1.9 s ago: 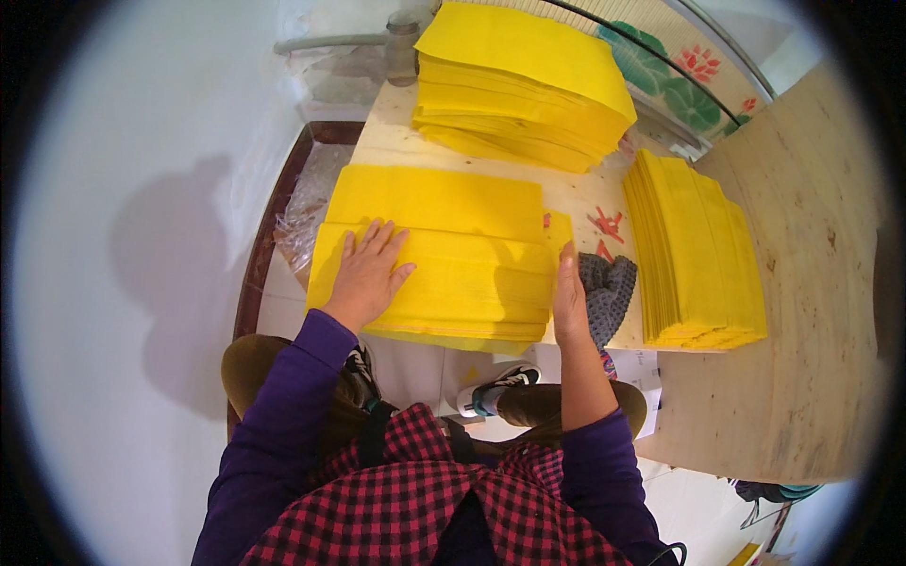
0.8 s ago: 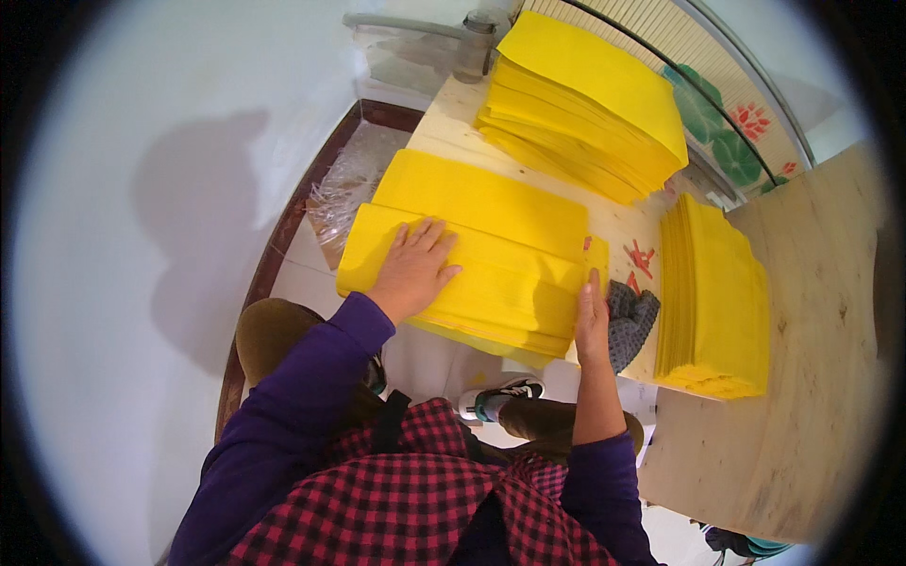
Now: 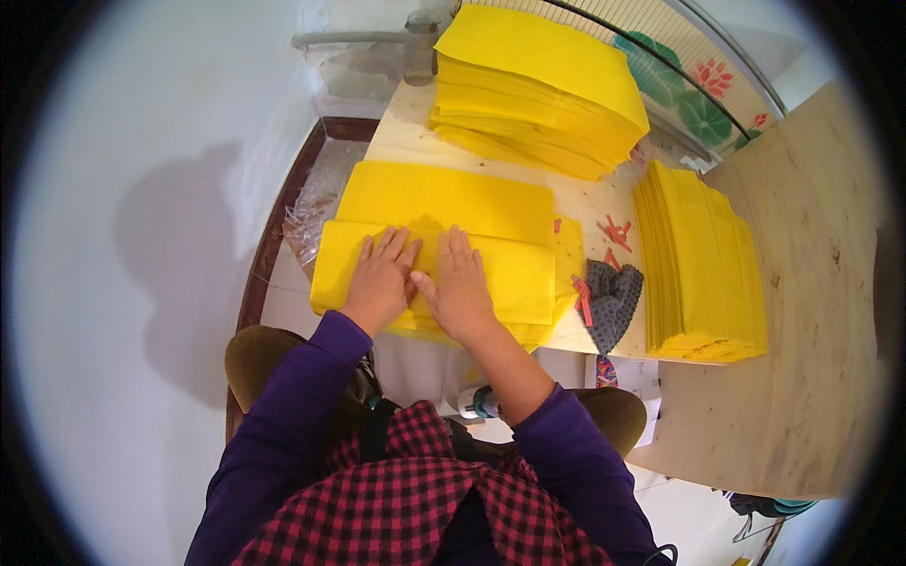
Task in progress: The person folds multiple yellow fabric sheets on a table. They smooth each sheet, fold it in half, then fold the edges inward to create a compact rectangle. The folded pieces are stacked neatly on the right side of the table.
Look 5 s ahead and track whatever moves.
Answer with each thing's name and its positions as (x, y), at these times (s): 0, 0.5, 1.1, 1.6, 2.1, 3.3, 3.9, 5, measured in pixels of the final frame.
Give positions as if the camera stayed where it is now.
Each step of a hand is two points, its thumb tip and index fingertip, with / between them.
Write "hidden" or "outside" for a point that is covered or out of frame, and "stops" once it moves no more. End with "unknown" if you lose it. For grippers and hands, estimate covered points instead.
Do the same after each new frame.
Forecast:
left hand: (419, 274)/(415, 241) (420, 272)/(413, 242) (315, 215)/(314, 202) (309, 211)/(331, 214) (351, 233)/(344, 213) (373, 270)/(362, 236) (448, 264)/(439, 231) (447, 255)/(430, 220)
right hand: (418, 275)/(450, 235) (532, 272)/(557, 245) (540, 266)/(556, 245) (569, 257)/(561, 244) (555, 249)/(563, 228) (414, 277)/(449, 237) (485, 272)/(520, 241) (438, 268)/(458, 235)

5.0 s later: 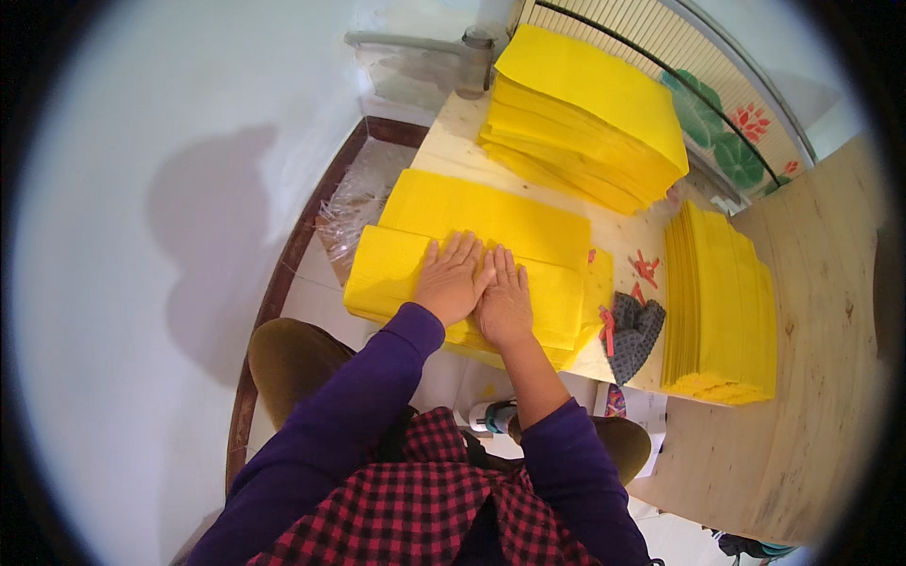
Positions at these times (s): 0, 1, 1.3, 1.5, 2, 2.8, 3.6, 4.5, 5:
folded yellow fabric bundle: (464, 287) (459, 289) (460, 289) (457, 284) (489, 223) (604, 323) (722, 309) (706, 303) (701, 304)
left hand: (484, 272)/(470, 235) (350, 234)/(332, 203) (345, 236)/(330, 208) (340, 250)/(334, 227) (396, 315)/(423, 254) (582, 292)/(596, 274) (727, 251)/(728, 249) (702, 231)/(698, 227) (700, 231)/(684, 215)
right hand: (473, 282)/(495, 253) (501, 266)/(506, 250) (506, 267)/(515, 254) (509, 255)/(514, 239) (597, 292)/(605, 278) (623, 425)/(630, 412) (721, 416)/(720, 414) (728, 368)/(732, 361) (742, 387)/(752, 374)

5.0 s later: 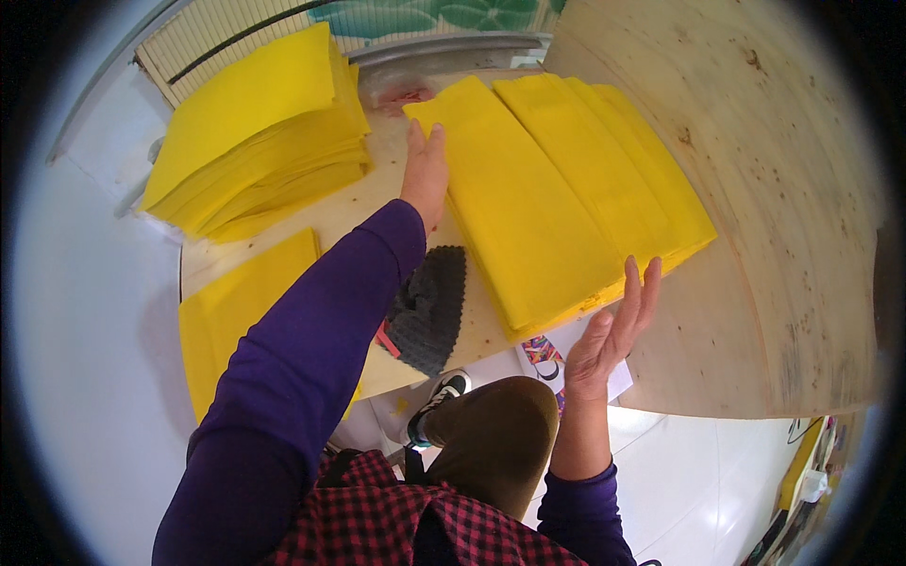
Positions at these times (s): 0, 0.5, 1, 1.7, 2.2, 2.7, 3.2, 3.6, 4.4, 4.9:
left hand: (435, 128)/(423, 122) (433, 130)/(436, 124) (441, 133)/(436, 124) (526, 180)/(534, 150) (610, 231)/(595, 209) unknown
right hand: (604, 300)/(628, 257) (607, 284)/(640, 246) (675, 228)/(682, 222) (654, 223)/(658, 223) (653, 239)/(660, 228) (638, 249)/(639, 236) (661, 218)/(670, 213) (650, 211)/(659, 204) (638, 226)/(639, 226) (649, 212)/(656, 199)

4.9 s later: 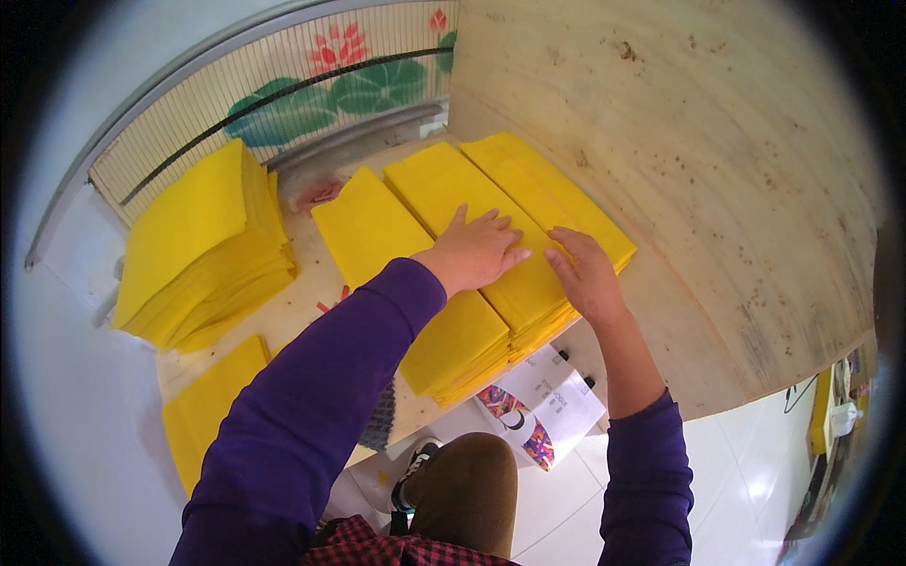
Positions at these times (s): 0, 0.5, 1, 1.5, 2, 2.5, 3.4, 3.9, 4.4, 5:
dark gray dotted cloth: (381, 420) (381, 420) (381, 420) (363, 359) (356, 361) (354, 364) (377, 382) (372, 388) stops
bunch of red strips: (323, 413) (323, 413) (323, 413) (323, 413) (323, 413) (323, 413) (323, 413) (326, 395) (330, 389) (330, 374)
left hand: (523, 255)/(515, 236) (322, 285)/(334, 243) (205, 491)/(203, 470) (221, 535)/(215, 516) (216, 550)/(211, 534) stops
right hand: (549, 253)/(556, 236) (570, 289)/(574, 260) (399, 440)/(392, 413) (381, 377)/(369, 355) (379, 358)/(375, 343) (355, 395)/(340, 373) (395, 373)/(391, 358) (353, 400)/(355, 373) (361, 391)/(364, 378) (350, 371)/(355, 359)

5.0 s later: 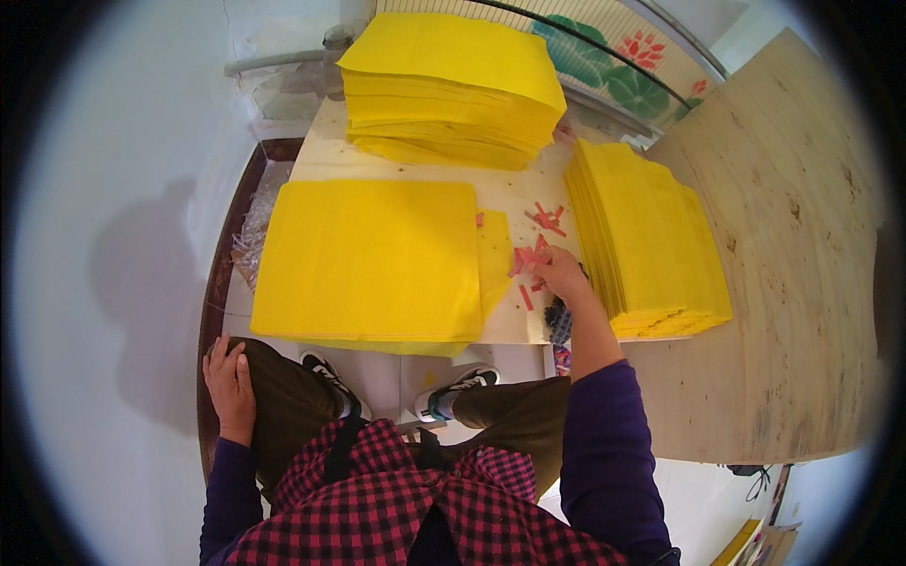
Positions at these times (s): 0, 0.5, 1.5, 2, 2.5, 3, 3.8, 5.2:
bunch of red strips: (527, 260) (520, 254) (601, 129) hidden hidden hidden hidden hidden
right hand: (526, 268)/(530, 262) (505, 256)/(529, 253) (596, 116)/(596, 123) (570, 106)/(582, 121) (577, 149)/(580, 146) (521, 300)/(527, 295) (543, 289)/(541, 282) (535, 237)/(542, 232)

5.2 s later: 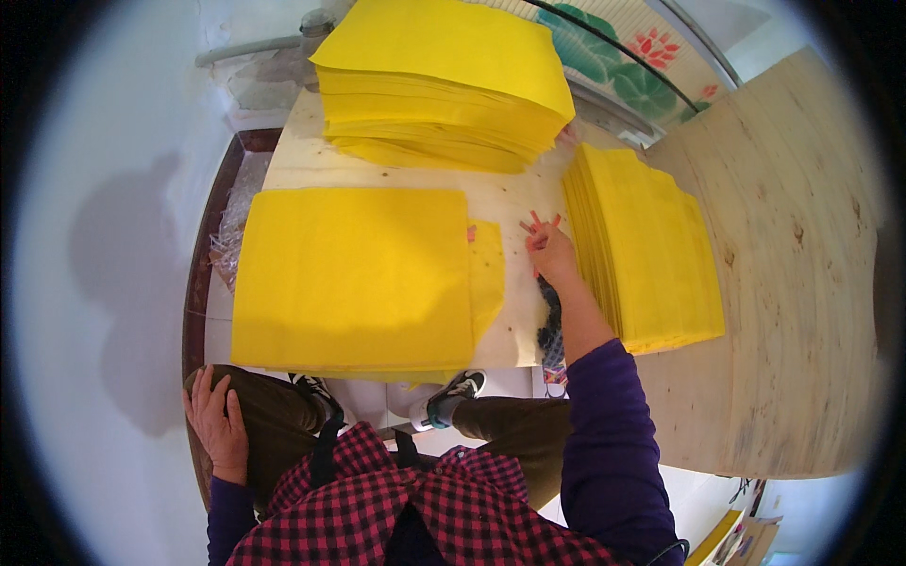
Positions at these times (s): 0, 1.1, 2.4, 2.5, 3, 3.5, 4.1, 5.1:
bunch of red strips: (541, 228) (531, 227) (536, 223) (541, 220) (581, 181) (593, 119) hidden hidden
right hand: (528, 244)/(536, 240) (519, 243)/(541, 228) (528, 229)/(540, 221) (533, 227)/(542, 226) (574, 183)/(573, 189) (589, 119)/(591, 119) (584, 169)/(584, 164) (531, 231)/(536, 236)

